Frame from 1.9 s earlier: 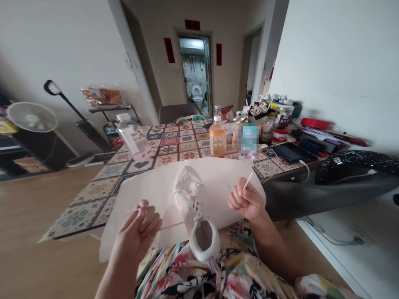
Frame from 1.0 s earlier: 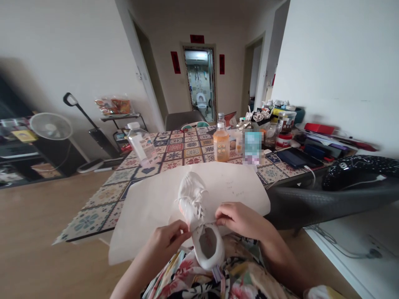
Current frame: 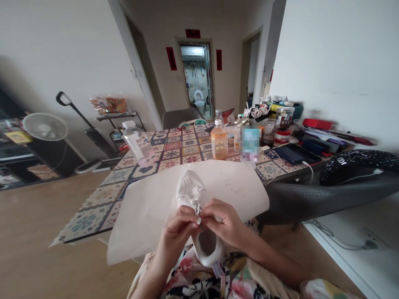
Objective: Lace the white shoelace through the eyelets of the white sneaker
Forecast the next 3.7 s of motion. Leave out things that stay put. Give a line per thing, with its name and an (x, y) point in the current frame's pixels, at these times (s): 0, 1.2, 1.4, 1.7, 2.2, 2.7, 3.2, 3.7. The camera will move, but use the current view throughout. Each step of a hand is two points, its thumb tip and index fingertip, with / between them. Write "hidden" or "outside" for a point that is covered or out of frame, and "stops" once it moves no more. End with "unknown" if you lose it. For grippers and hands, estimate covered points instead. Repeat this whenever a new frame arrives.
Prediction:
white shoelace: (199, 216) (199, 217) (201, 217) (198, 214) (199, 217) (202, 219) (204, 221) (204, 222)
left hand: (197, 224)/(198, 226) (198, 221)/(200, 223) (198, 220)/(199, 223) (199, 220)/(197, 224) (190, 207)/(189, 214) (201, 230)/(197, 227) (197, 229)/(200, 232) (200, 229)/(204, 231)
right hand: (200, 220)/(198, 224) (201, 223)/(200, 226) (201, 229)/(200, 223) (201, 226)/(200, 231) (201, 251)/(211, 251) (204, 235)/(214, 237) (211, 220)/(211, 222) (212, 233)/(209, 229)

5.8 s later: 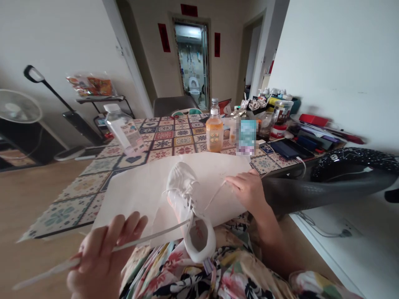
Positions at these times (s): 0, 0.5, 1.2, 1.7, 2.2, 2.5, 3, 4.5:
white shoelace: (193, 214) (193, 213) (194, 207) (189, 221) (187, 223) (190, 218) (185, 219) (191, 213)
left hand: (78, 252)/(93, 266) (141, 242)/(143, 253) (160, 245)/(167, 254) (183, 239)/(187, 247) (181, 231)/(169, 208) (187, 231)/(194, 240) (181, 235)/(187, 242) (175, 216)/(178, 217)
right hand: (230, 179)/(224, 182) (225, 180)/(219, 182) (223, 188)/(222, 186) (193, 234)/(190, 237) (189, 238)/(187, 240) (198, 222)/(201, 229) (194, 235)/(186, 239) (207, 209)/(213, 213)

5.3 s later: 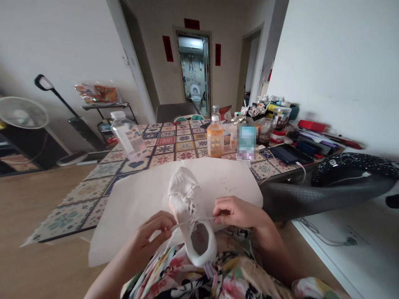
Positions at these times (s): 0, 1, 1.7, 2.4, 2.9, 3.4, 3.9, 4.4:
left hand: (172, 231)/(170, 238) (190, 226)/(191, 229) (194, 220)/(193, 212) (191, 222)/(192, 220) (192, 220)/(196, 221) (192, 219)/(194, 224) (185, 207)/(184, 213) (185, 218)/(182, 219)
right hand: (212, 224)/(216, 225) (196, 216)/(194, 220) (197, 220)/(194, 224) (198, 222)/(191, 215) (194, 223)/(194, 225) (193, 225)/(192, 225) (193, 250)/(203, 252) (195, 234)/(201, 224)

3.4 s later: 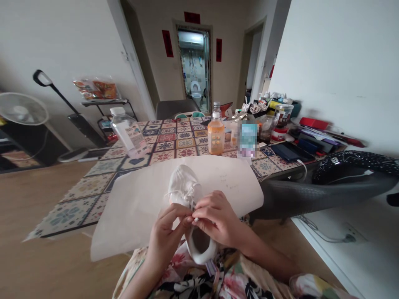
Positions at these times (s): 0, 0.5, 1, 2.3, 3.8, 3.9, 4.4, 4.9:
white shoelace: (193, 211) (190, 216) (192, 216) (198, 223) (192, 238) (192, 237) (195, 225) (193, 221)
left hand: (193, 216)/(194, 221) (185, 204)/(185, 210) (186, 215)/(182, 216) (195, 225)/(196, 226) (194, 239)/(196, 239) (193, 237)/(196, 245) (193, 234)/(193, 239) (189, 230)/(192, 236)
right hand: (194, 222)/(192, 222) (193, 247)/(204, 248) (195, 231)/(202, 221) (203, 223)/(203, 223) (200, 242)/(186, 243) (200, 240)/(188, 245) (202, 230)/(198, 227) (197, 231)/(195, 235)

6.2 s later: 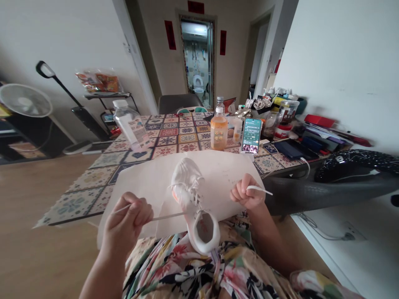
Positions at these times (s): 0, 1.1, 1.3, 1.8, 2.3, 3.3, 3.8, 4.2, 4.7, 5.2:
left hand: (146, 201)/(141, 211) (178, 219)/(181, 225) (185, 216)/(185, 223) (192, 210)/(192, 218) (197, 211)/(196, 209) (195, 211)/(198, 211) (194, 210)/(194, 214) (185, 199)/(188, 204) (197, 220)/(196, 214) (195, 219)/(194, 224)
right hand: (246, 195)/(242, 198) (215, 221)/(213, 217) (210, 214)/(209, 210) (201, 207)/(201, 209) (199, 214)/(198, 213) (198, 213)/(199, 217) (198, 219)/(197, 221) (203, 235)/(210, 232) (218, 265)/(226, 253) (206, 218)/(200, 215)

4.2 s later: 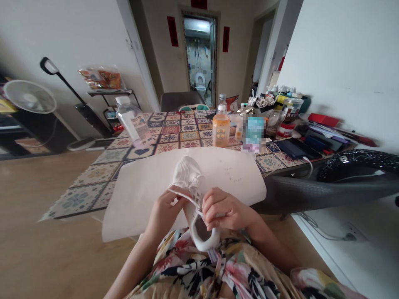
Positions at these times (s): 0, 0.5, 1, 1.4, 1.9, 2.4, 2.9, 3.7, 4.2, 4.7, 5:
white shoelace: (196, 204) (203, 212) (202, 212) (197, 215) (196, 211) (199, 206) (199, 207) (200, 207) (199, 218) (199, 211) (198, 213)
left hand: (187, 196)/(189, 201) (198, 217)/(198, 211) (196, 216)/(196, 221) (164, 232)/(163, 242) (114, 278)/(129, 266) outside/(122, 259) (99, 273)/(113, 266) unknown
right hand: (205, 232)/(212, 229) (219, 261)/(227, 251) (207, 216)/(201, 212) (207, 216)/(198, 221) (205, 223)/(206, 223) (221, 206)/(226, 209) (234, 181)/(229, 185) (241, 169)/(237, 177) (200, 229)/(196, 227) (203, 219)/(201, 218) (204, 223)/(198, 226)

